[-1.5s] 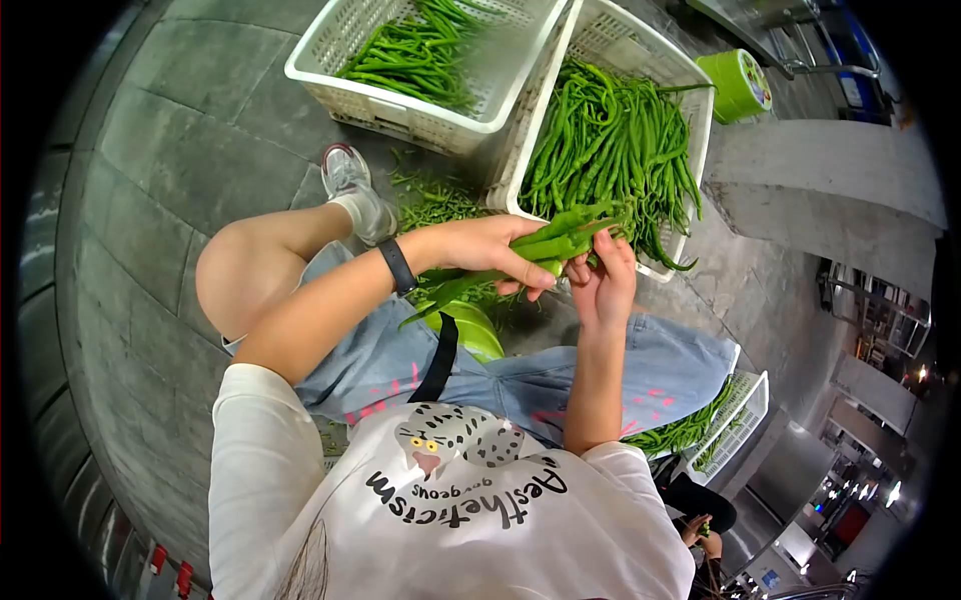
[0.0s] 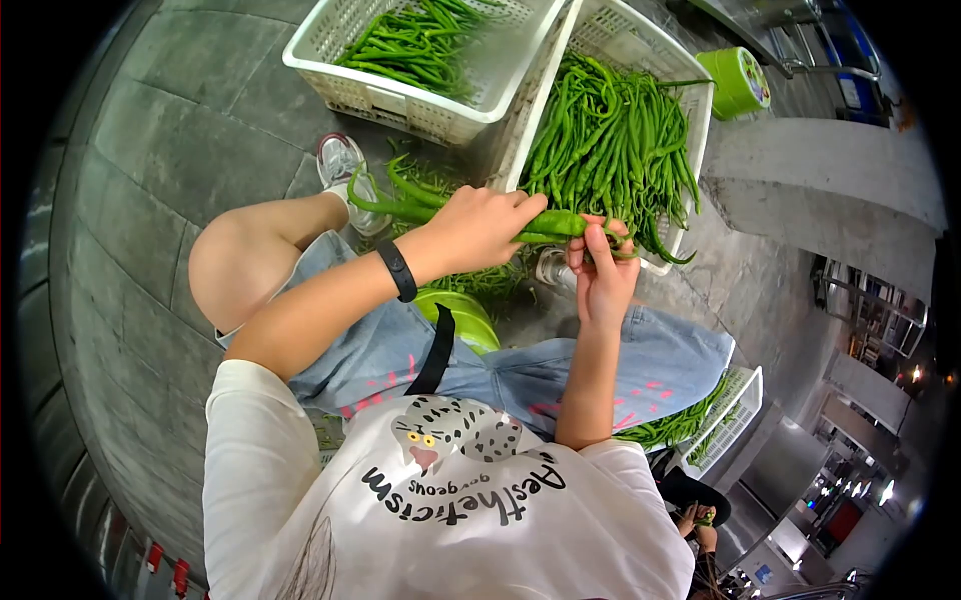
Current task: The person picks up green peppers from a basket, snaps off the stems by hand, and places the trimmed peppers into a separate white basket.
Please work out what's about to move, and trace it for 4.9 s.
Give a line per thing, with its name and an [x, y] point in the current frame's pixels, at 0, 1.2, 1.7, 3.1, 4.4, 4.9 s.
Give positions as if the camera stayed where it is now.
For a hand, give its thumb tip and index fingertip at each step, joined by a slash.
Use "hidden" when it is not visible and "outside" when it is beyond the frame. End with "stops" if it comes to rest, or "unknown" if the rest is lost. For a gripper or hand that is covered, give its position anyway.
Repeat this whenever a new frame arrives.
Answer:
bunch of long green peppers: [480, 220] [435, 157] [441, 156] [427, 159] [407, 112] [411, 19]
left hand: [515, 242]/[531, 208] [444, 80]/[439, 87] [477, 91]/[461, 94] [412, 90]/[488, 70] [365, 56]/[375, 68] outside
right hand: [593, 228]/[591, 219] [521, 237]/[525, 227] [481, 203]/[477, 210] [480, 240]/[448, 222] [545, 227]/[527, 246] [605, 239]/[593, 241]

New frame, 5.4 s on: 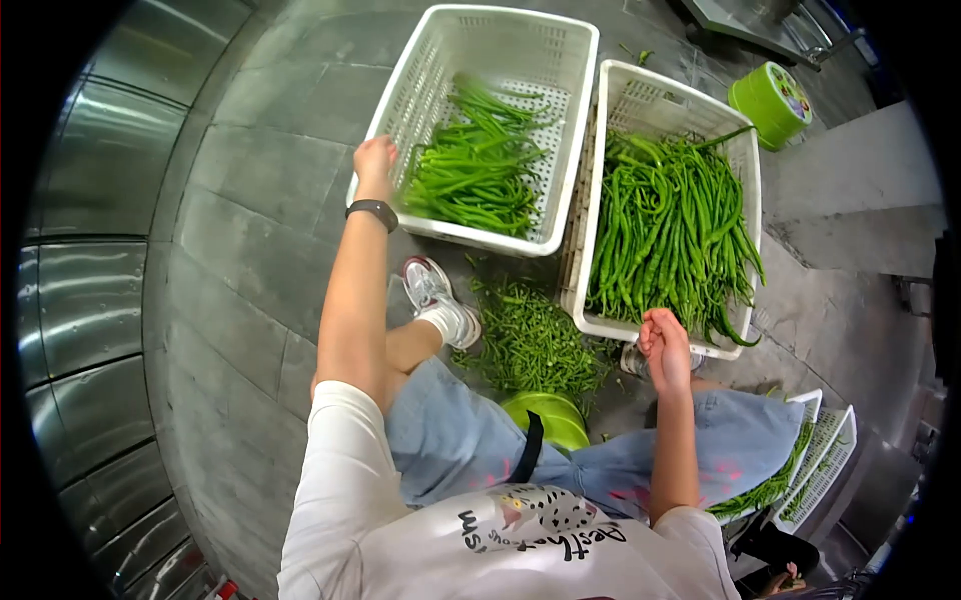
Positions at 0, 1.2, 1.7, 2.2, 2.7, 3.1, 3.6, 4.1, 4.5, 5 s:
bunch of long green peppers: hidden hidden hidden hidden [634, 205] [678, 306] [572, 326] [589, 373] [597, 380] [584, 382]
left hand: [385, 133]/[386, 133] [457, 141]/[457, 141] [441, 93]/[430, 92] [533, 229]/[516, 209] [582, 335]/[587, 308] [616, 355]/[652, 278] [626, 324]/[605, 274] [631, 371]/[635, 340] [611, 394]/[620, 344] [618, 372]/[620, 358]
right hand: [658, 312]/[648, 317] [662, 304]/[654, 308] [661, 301]/[655, 305] [641, 271]/[645, 262] [622, 227]/[640, 229] [727, 274]/[709, 279] [620, 311]/[580, 306] [668, 321]/[645, 304] [651, 345]/[648, 345] [642, 353]/[638, 360]

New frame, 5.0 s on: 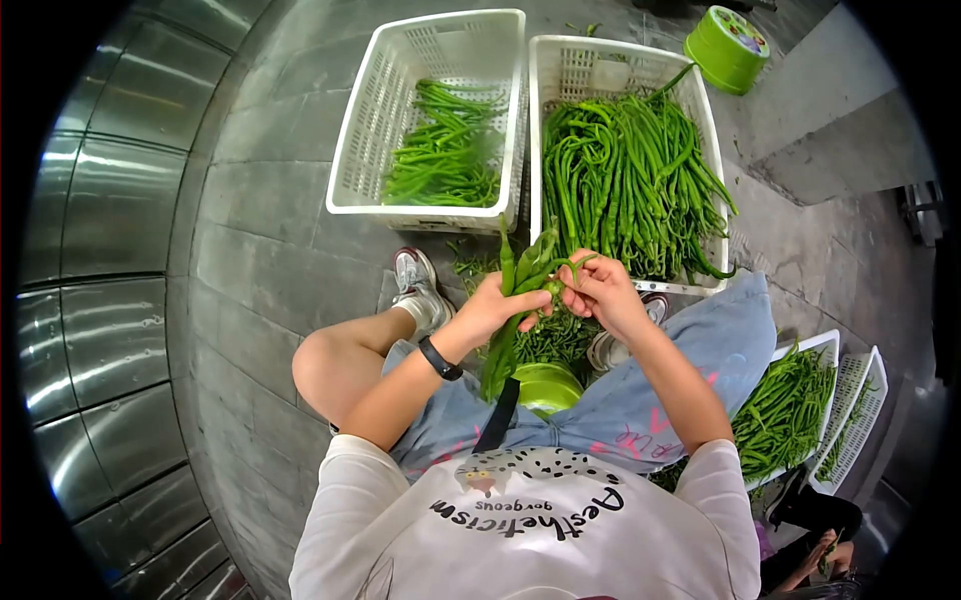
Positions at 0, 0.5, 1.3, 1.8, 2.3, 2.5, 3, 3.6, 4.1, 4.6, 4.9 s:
bunch of long green peppers: [514, 307] [516, 317] [507, 314] [506, 307] [503, 311] [507, 320] [505, 304] [504, 305] [479, 290] [438, 278] [452, 296]
long green pepper: hidden hidden hidden [564, 258] [627, 295] [586, 351] [519, 310] hidden hidden hidden hidden
left hand: [547, 294]/[553, 284] [544, 297]/[559, 295] [539, 292]/[549, 280] [542, 320]/[551, 294] [520, 252]/[537, 266] [534, 277]/[549, 283] [526, 260]/[525, 256] [539, 291]/[537, 282] [490, 240]/[493, 235] [414, 209]/[429, 206] [438, 258]/[459, 233]
right hand: [564, 270]/[565, 280] [564, 281]/[563, 279] [589, 261]/[577, 244] [637, 222]/[633, 220] [550, 352]/[540, 346] [531, 415]/[528, 409] [520, 435]/[518, 433] [556, 268]/[552, 276] [557, 275]/[560, 276] [559, 302]/[549, 283] [497, 311]/[483, 315]

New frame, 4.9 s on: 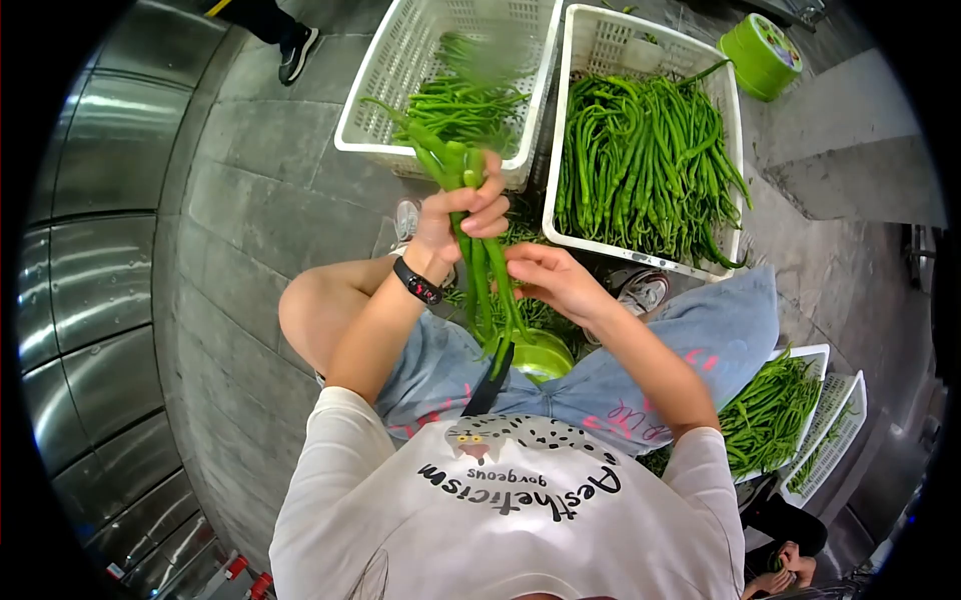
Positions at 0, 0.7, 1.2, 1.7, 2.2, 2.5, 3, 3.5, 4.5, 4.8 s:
bunch of long green peppers: [475, 232] [503, 233] [532, 257] [527, 249] [492, 238] [498, 241] [494, 202] [440, 198] [439, 130] [457, 120]
left hand: [466, 189]/[491, 167] [520, 186]/[523, 178] [564, 271]/[561, 263] [554, 262]/[551, 247] [509, 239]/[521, 208] [512, 243]/[530, 209] [523, 202]/[514, 191] [416, 143]/[420, 151] [401, 107]/[403, 115] [415, 88]/[387, 95]
right hand: [515, 259]/[497, 262] [558, 287]/[555, 284] [571, 237]/[571, 229] [598, 217]/[608, 227] [565, 238]/[572, 262] [569, 246]/[573, 275] [621, 233]/[605, 252] [567, 306]/[563, 288] [595, 254]/[598, 238] [590, 217]/[590, 206]

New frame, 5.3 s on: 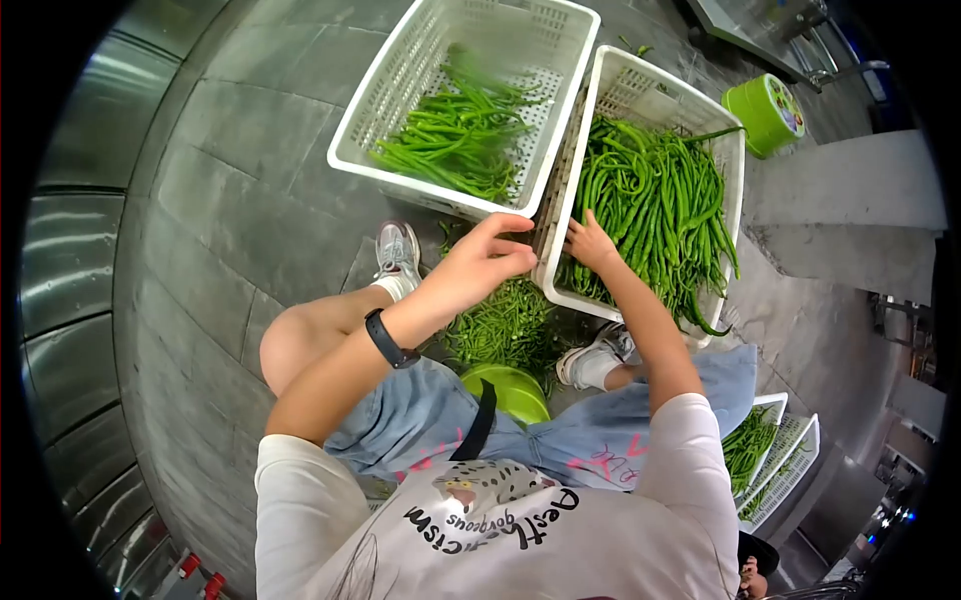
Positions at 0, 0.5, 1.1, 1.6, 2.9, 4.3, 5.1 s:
bunch of long green peppers: hidden [632, 230] [626, 319] [526, 304] [546, 322] [452, 237] [473, 257]
left hand: [530, 259]/[532, 225] [522, 235]/[524, 222] [589, 321]/[583, 232] [551, 278]/[552, 263] [573, 349]/[577, 303] [413, 170]/[422, 167] [451, 199]/[451, 196]
right hand: [575, 251]/[559, 243] [660, 216]/[647, 206] [619, 311]/[624, 282] [552, 306]/[555, 285] [589, 310]/[591, 318] [567, 350]/[568, 335] [543, 314]/[546, 310]

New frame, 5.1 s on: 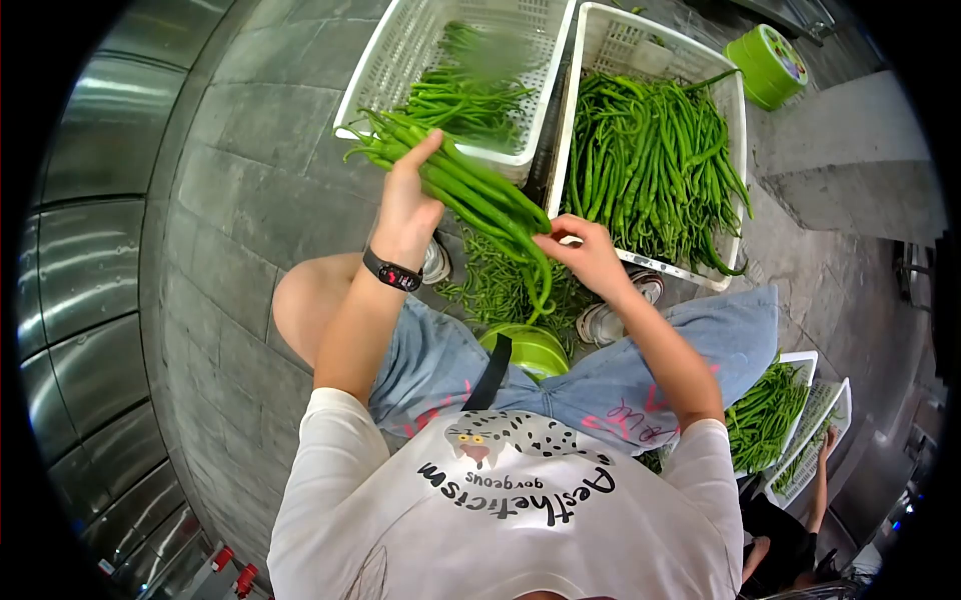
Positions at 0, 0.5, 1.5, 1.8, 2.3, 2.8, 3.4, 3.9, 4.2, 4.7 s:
bunch of long green peppers: [463, 186] [466, 186] [444, 208] [474, 202] [486, 197] [494, 221] [486, 204] [459, 181] [462, 175] [463, 175]
left hand: [435, 132]/[437, 131] [444, 137]/[446, 135] [367, 187]/[383, 147] [429, 148]/[441, 124] [459, 146]/[467, 127] [508, 174]/[516, 174] [475, 148]/[480, 137] [416, 127]/[423, 127] [433, 132]/[437, 131] [450, 133]/[451, 132]
right hand: [540, 240]/[544, 238] [575, 210]/[580, 208] [560, 261]/[566, 244] [548, 253]/[550, 238] [551, 238]/[545, 236] [547, 264]/[550, 256] [559, 227]/[556, 228] [580, 230]/[578, 220] [533, 278]/[524, 258] [531, 233]/[533, 232]

